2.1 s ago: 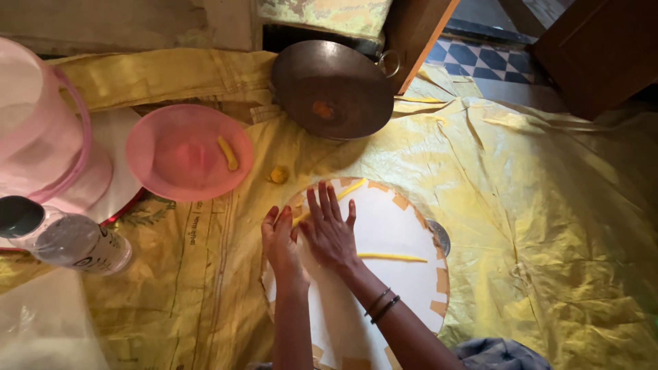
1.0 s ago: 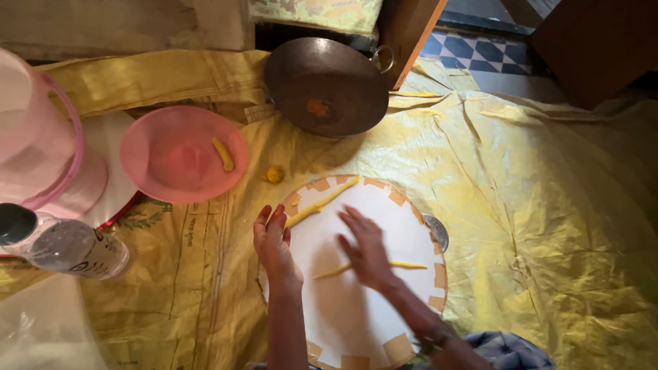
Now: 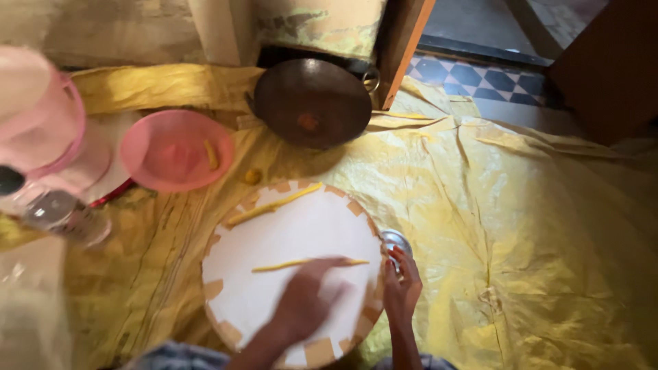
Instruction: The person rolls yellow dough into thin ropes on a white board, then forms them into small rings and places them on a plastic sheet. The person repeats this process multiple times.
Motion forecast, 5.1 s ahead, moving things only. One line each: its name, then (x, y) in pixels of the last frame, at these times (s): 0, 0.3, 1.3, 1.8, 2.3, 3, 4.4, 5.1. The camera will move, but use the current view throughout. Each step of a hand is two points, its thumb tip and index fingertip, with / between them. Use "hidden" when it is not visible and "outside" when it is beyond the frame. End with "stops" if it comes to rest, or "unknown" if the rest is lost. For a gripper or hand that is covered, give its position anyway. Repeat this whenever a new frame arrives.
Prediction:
thin yellow dough rope: (311, 262) (311, 262) (311, 262) (308, 243) (309, 265) (309, 255) (307, 239) (314, 280)
left hand: (333, 289)/(333, 271) outside/(402, 363) (355, 341)/(342, 291) (305, 236)/(287, 203) (306, 291)/(291, 248) (328, 241)/(306, 208) (338, 209)/(315, 178) (359, 295)/(343, 256)
right hand: (390, 261)/(392, 250) (382, 257)/(384, 246) (381, 254)/(385, 244) (375, 261)/(381, 248) (369, 254)/(374, 244) (378, 254)/(381, 246) (385, 256)/(386, 250) (382, 251)/(382, 245)

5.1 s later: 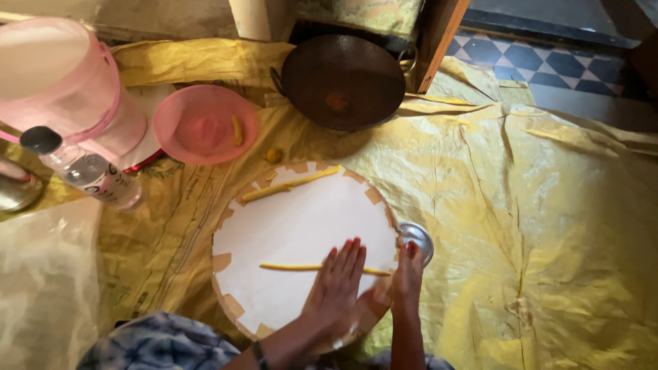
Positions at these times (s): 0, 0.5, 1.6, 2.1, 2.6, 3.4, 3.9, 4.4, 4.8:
thin yellow dough rope: (325, 268) (324, 230) (329, 236) (330, 271) (329, 232) (329, 257) (328, 224) (330, 270) (332, 231)
left hand: (374, 289)/(361, 247) (379, 198)/(355, 164) (405, 196)/(375, 162) (405, 281)/(385, 238) (406, 180)/(377, 147) (383, 272)/(366, 230) (370, 193)/(352, 158) (361, 308)/(347, 262) (367, 217)/(351, 184)
right hand: (406, 247)/(407, 240) (406, 248)/(404, 243) (413, 253)/(402, 246) (425, 253)/(407, 246) (420, 252)/(402, 246) stops

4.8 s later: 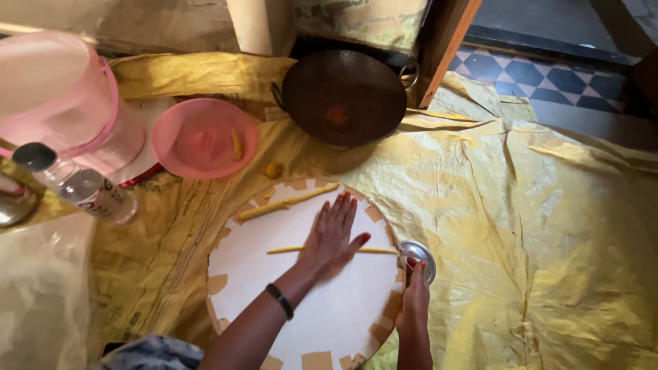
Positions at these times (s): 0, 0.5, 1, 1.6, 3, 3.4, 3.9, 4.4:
thin yellow dough rope: (332, 249) (332, 265) (334, 276) (334, 249) (377, 272) (379, 293) (370, 260) (366, 306)
left hand: (368, 235)/(352, 199) (350, 268)/(333, 228) (350, 290)/(339, 247) (298, 232)/(286, 202) (266, 217)/(281, 210) (269, 217)/(281, 210) (262, 221)/(279, 213) (261, 220)/(279, 211)
right hand: (423, 264)/(406, 258) (418, 255)/(400, 249) (419, 259)/(402, 254) (420, 259)/(418, 249) (333, 241)/(349, 212) (333, 279)/(346, 248) (313, 207)/(329, 180) (303, 316)/(317, 277)

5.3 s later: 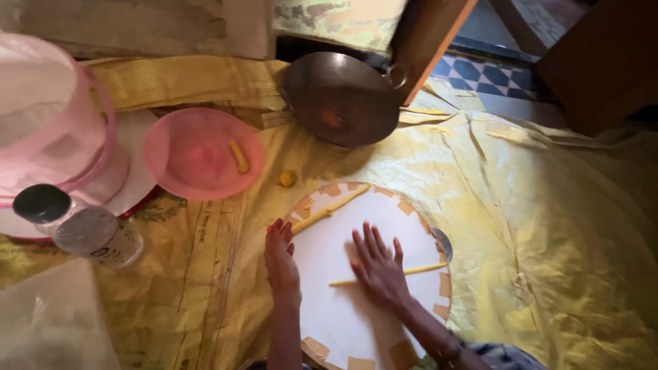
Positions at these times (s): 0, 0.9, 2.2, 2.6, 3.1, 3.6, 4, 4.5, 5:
thin yellow dough rope: (389, 274) (380, 254) (381, 270) (386, 284) (379, 248) (392, 289) (382, 253) (389, 278) (382, 264)
right hand: (353, 263)/(358, 231) (366, 201)/(375, 175) (355, 248)/(358, 217) (363, 274)/(364, 243) (330, 211)/(340, 183) (353, 315)/(354, 277) (325, 221)/(334, 191) (331, 300)/(332, 260) (307, 246)/(315, 212)

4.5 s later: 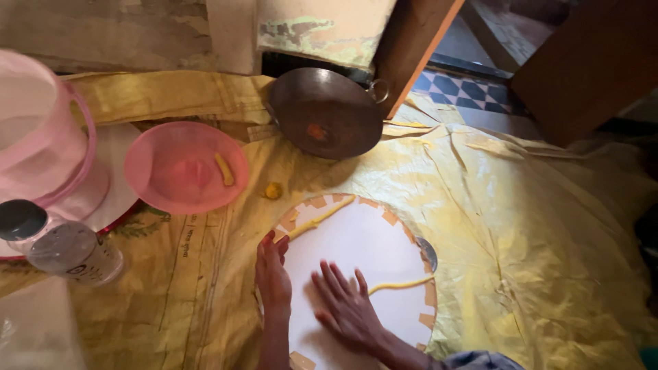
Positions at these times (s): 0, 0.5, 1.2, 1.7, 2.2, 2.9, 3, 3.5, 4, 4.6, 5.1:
thin yellow dough rope: (374, 289) (368, 275) (370, 311) (354, 267) (366, 300) (354, 261) (356, 265) (363, 291) (352, 256) (365, 284) (358, 257)
left hand: (265, 242)/(274, 232) (259, 245)/(267, 235) (257, 246)/(265, 237) (255, 249)/(263, 241) (256, 247)/(264, 238) (256, 249)/(265, 241) (257, 247)/(267, 239) (258, 247)/(266, 239) (259, 249)/(266, 242) (264, 243)/(272, 234) (265, 242)/(274, 233)
right hand: (317, 313)/(318, 273) (292, 259)/(300, 224) (357, 315)/(359, 279) (334, 222)/(340, 196) (369, 294)/(369, 260) (356, 215)/(363, 190) (361, 234)/(365, 206) (372, 276)/(371, 245) (339, 217)/(346, 190) (353, 279)/(352, 248) (319, 230)/(328, 200)

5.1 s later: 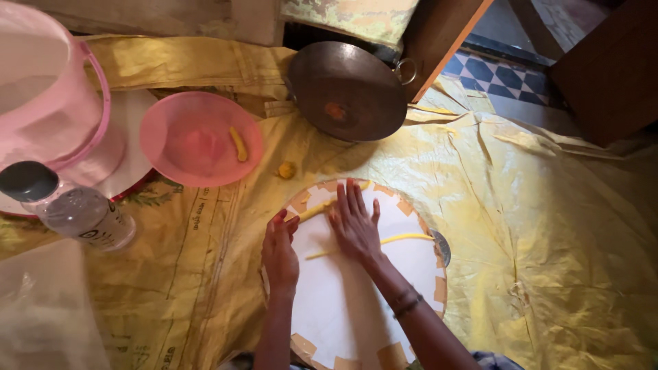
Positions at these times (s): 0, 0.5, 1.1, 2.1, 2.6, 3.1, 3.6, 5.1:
thin yellow dough rope: (369, 244) (382, 278) (370, 244) (370, 248) (376, 294) (359, 251) (367, 280) (373, 250)
left hand: (276, 221)/(286, 212) (280, 216)/(289, 207) (274, 218)/(286, 208) (256, 221)/(267, 209) (259, 220)/(271, 209) (256, 224)/(267, 216) (258, 221)/(270, 213) (271, 218)/(285, 208)
right hand: (332, 213)/(343, 183) (349, 301)/(351, 263) (302, 214)/(315, 180) (310, 208)/(318, 177) (353, 311)/(354, 272) (335, 207)/(341, 179) (375, 269)/(377, 239) (330, 231)/(338, 199)

